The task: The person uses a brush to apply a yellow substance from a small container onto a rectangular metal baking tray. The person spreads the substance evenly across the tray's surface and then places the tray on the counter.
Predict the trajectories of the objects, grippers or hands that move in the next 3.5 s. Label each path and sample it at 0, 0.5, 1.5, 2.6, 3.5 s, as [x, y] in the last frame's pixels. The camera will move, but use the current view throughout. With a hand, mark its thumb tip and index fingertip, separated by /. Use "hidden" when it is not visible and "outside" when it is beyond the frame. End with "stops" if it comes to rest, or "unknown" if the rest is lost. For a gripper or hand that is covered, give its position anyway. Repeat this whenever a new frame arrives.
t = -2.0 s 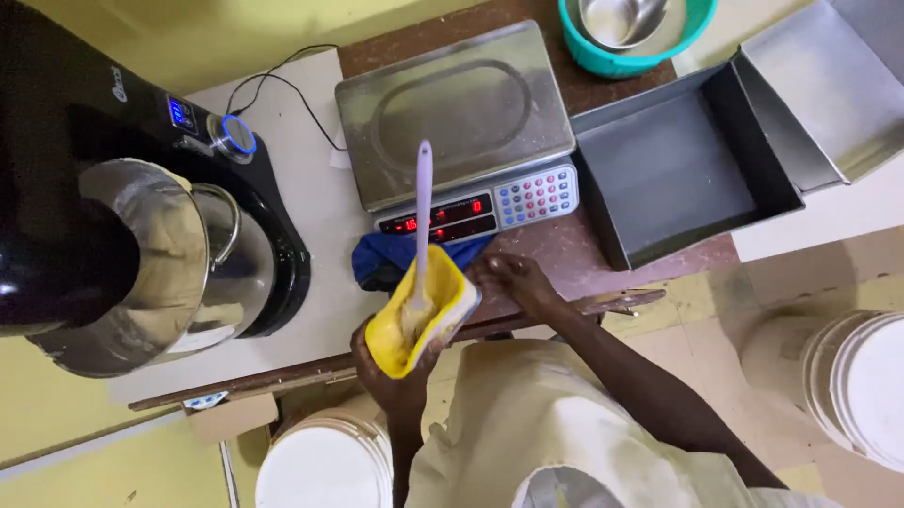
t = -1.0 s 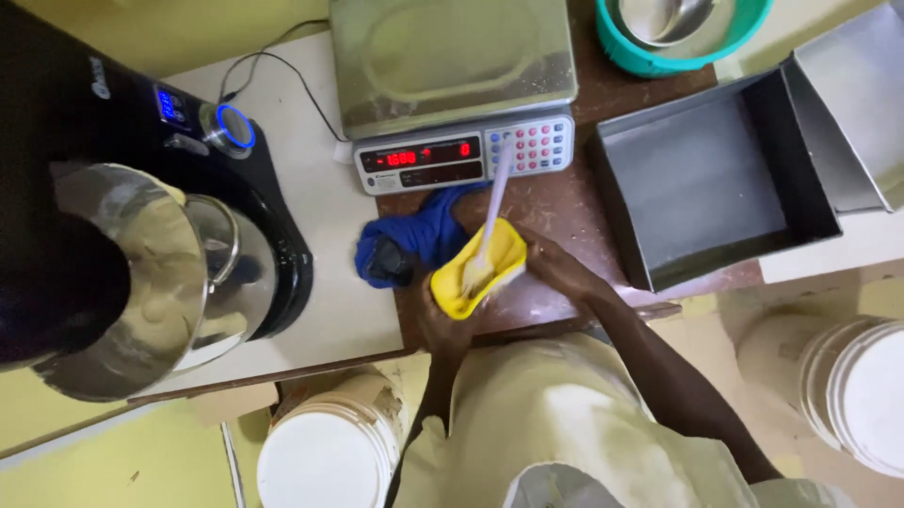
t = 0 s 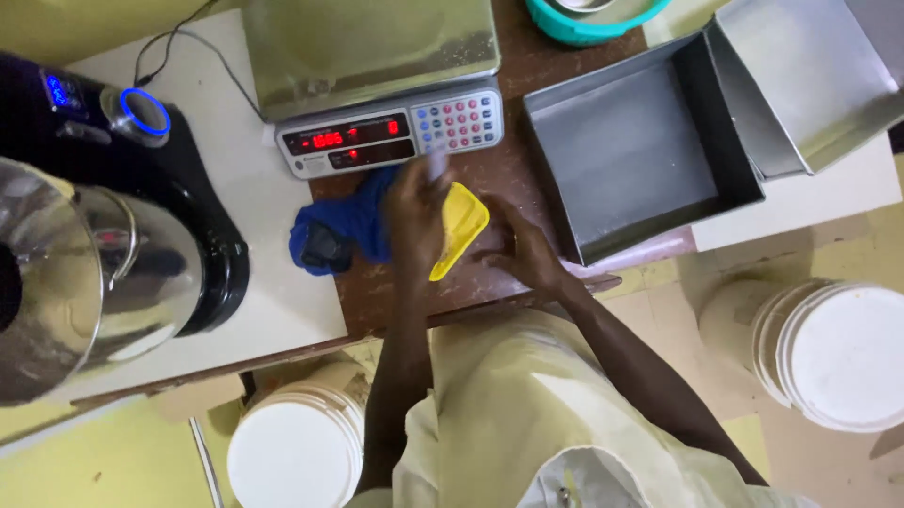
yellow margarine tub: [458, 229] [438, 252] [446, 243] [441, 259] [441, 259]
lilac-handled pastry brush: [436, 169] [387, 296] [415, 301] [413, 310] [451, 412]
dark metal baking tray: [638, 148] [638, 148] [638, 148] [640, 149] [647, 212]
left hand: [450, 172]/[443, 157] [396, 297]/[391, 284] [390, 305]/[410, 303] [393, 328]/[406, 323] [424, 462]/[437, 430]
right hand: [471, 267]/[480, 188] [447, 280]/[449, 214] [468, 246]/[468, 212] [649, 234]/[627, 253] [696, 282]/[678, 264]

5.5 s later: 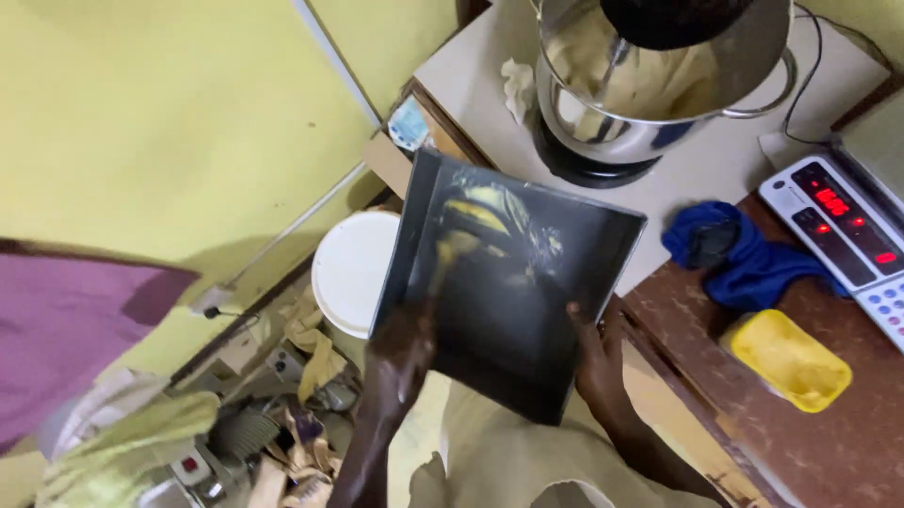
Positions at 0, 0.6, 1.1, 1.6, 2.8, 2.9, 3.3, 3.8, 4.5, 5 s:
lilac-handled pastry brush: [431, 294] [403, 267] [454, 262] [537, 287] [471, 260] [519, 282] [429, 261] [429, 267] [520, 271] [421, 274]
dark metal baking tray: [506, 282] [478, 286] [492, 284] [487, 294] [491, 297] [493, 298] [499, 299] [495, 299] [492, 303] [505, 302]
left hand: [432, 335]/[440, 304] [402, 296]/[419, 292] [448, 277]/[469, 272] [519, 311]/[536, 312] [473, 271]/[482, 268] [522, 292]/[528, 286] [432, 267]/[442, 266] [429, 269]/[441, 272] [521, 266]/[534, 265] [422, 278]/[436, 289]
right hand: [575, 304]/[588, 269] [543, 301]/[560, 266] [563, 296]/[569, 263] [568, 304]/[577, 261] [565, 307]/[576, 262] [568, 309]/[578, 268] [572, 309]/[579, 274] [569, 308]/[575, 268] [574, 310]/[577, 276] [581, 314]/[586, 284]

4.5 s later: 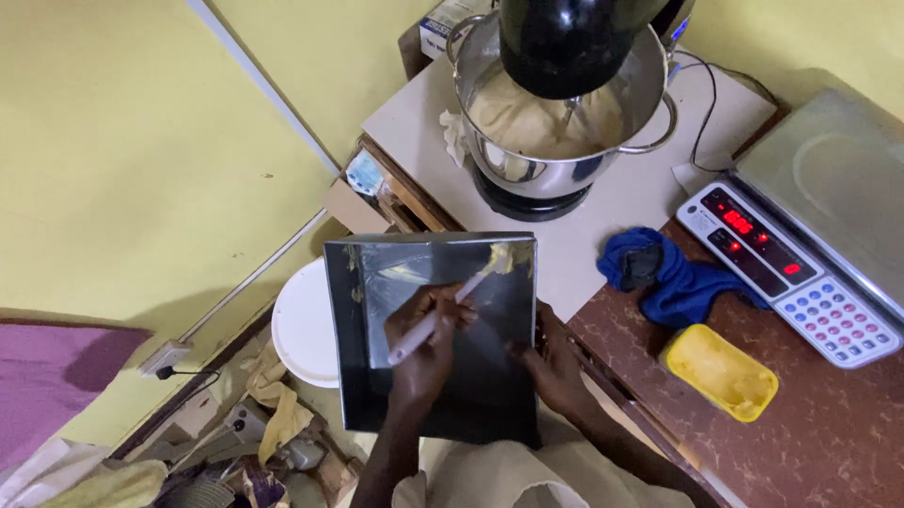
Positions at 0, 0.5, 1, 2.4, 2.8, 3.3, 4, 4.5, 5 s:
lilac-handled pastry brush: [452, 302] [357, 312] [377, 316] [352, 396] [384, 398] [360, 378] [374, 288] [374, 271] [391, 304]
dark metal baking tray: [435, 336] [451, 334] [447, 344] [418, 286] [450, 285] [450, 292] [449, 311] stops
left hand: [451, 296]/[467, 295] [358, 315]/[374, 326] [388, 321]/[389, 314] [364, 354]/[368, 343] [372, 375]/[349, 369] [345, 371]/[380, 378] [356, 280]/[393, 269] [363, 287]/[392, 308] [413, 307]/[411, 334]
right hand: [513, 336]/[515, 303] [523, 341]/[526, 310] [514, 348]/[523, 308] [503, 329]/[499, 318] [520, 339]/[525, 313] [516, 338]/[521, 312] [513, 332]/[534, 286] [525, 335]/[546, 293] [518, 326]/[546, 280]

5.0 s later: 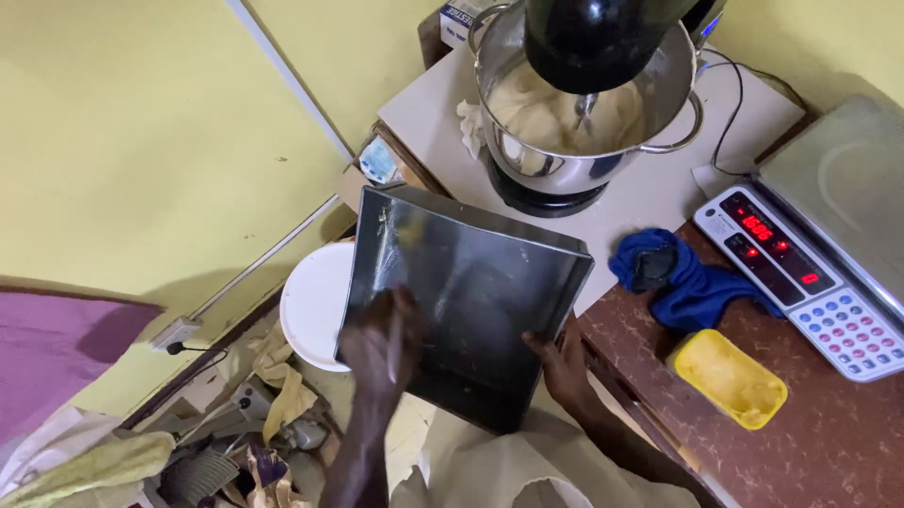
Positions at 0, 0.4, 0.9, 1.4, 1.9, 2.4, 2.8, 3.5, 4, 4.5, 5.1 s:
lilac-handled pastry brush: [400, 296] [404, 286] [461, 310] [492, 323] [496, 331] [475, 329] [475, 339] [488, 329] [416, 330] [486, 343] [410, 304]
left hand: [421, 301]/[418, 327] [394, 283]/[420, 315] [464, 297]/[482, 312] [505, 308]/[507, 339] [508, 330]/[507, 348] [475, 332]/[487, 345] [451, 309]/[452, 335] [476, 315]/[489, 344] [427, 332]/[431, 346] [446, 323]/[450, 350] [427, 306]/[415, 319]
right hand: [525, 325]/[555, 280] [525, 328]/[551, 282] [517, 329]/[546, 276] [516, 335]/[537, 286] [514, 335]/[531, 291] [520, 342]/[541, 294] [524, 344]/[551, 286] [530, 338]/[561, 288] [522, 333]/[544, 288] [518, 327]/[550, 275] [521, 333]/[545, 285]

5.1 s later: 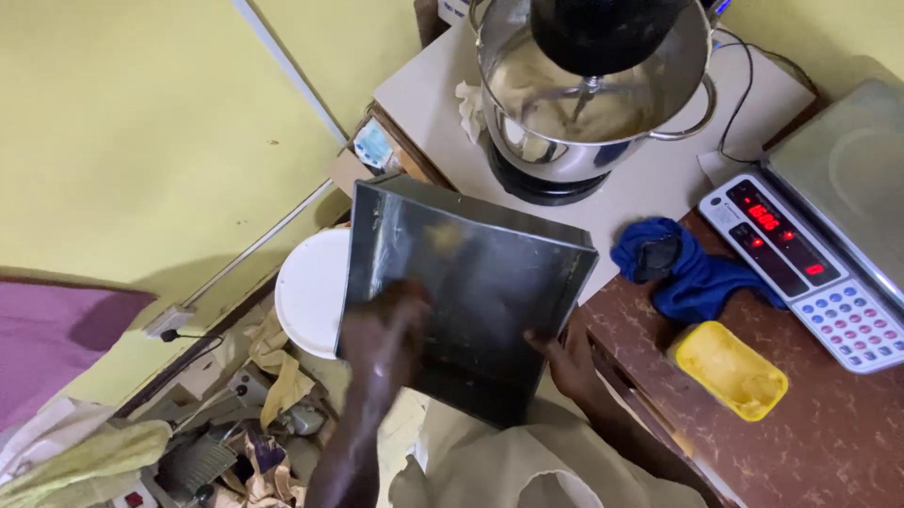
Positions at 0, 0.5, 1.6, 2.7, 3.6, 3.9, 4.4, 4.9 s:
lilac-handled pastry brush: [414, 294] [480, 299] [491, 328] [466, 322] [396, 285] [410, 327] [443, 321] [500, 342]
dark metal baking tray: [463, 298] [453, 298] [444, 309] [463, 300] [466, 307] [475, 297] [470, 301] [474, 291]
left hand: [432, 296]/[420, 309] [491, 313]/[499, 312] [509, 302]/[480, 347] [467, 322]/[466, 334] [407, 302]/[405, 317] [441, 359]/[442, 363] [435, 322]/[433, 338] [487, 332]/[490, 333]
right hand: [527, 323]/[552, 274] [520, 327]/[533, 280] [514, 332]/[543, 268] [534, 325]/[557, 276] [532, 328]/[567, 274] [539, 327]/[573, 277] [539, 328]/[571, 279] [540, 328]/[565, 285]

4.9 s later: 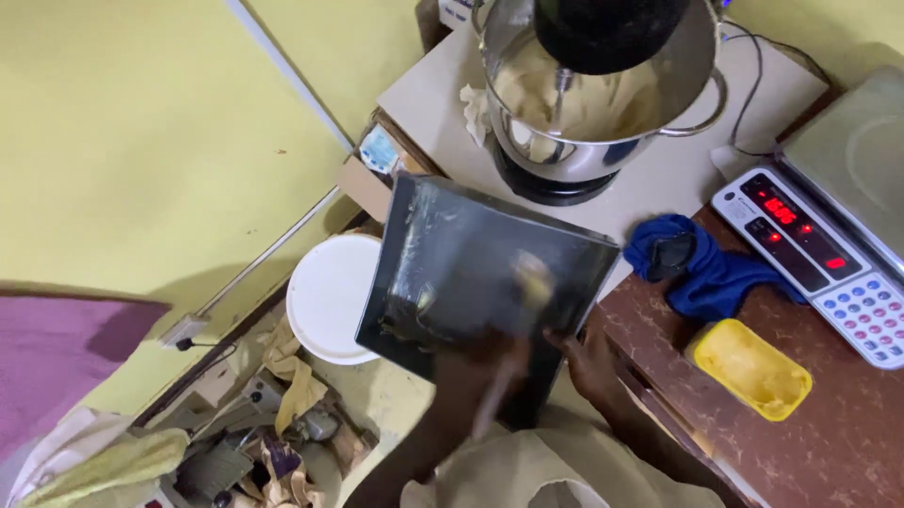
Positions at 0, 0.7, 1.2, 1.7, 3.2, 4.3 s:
lilac-handled pastry brush: [511, 346] [397, 265] [352, 275] [342, 291] [380, 352] [478, 338]
dark metal baking tray: [483, 294] [480, 293] [470, 289] [442, 292] [491, 279] [468, 301]
left hand: [498, 336]/[501, 336] [405, 260]/[407, 289] [351, 255]/[348, 241] [330, 290]/[321, 254] [389, 332]/[384, 332] [426, 332]/[462, 327]
right hand: [551, 329]/[575, 285] [535, 324]/[571, 271] [534, 312]/[562, 261] [507, 287]/[514, 243] [549, 328]/[560, 306] [536, 319]/[555, 275]

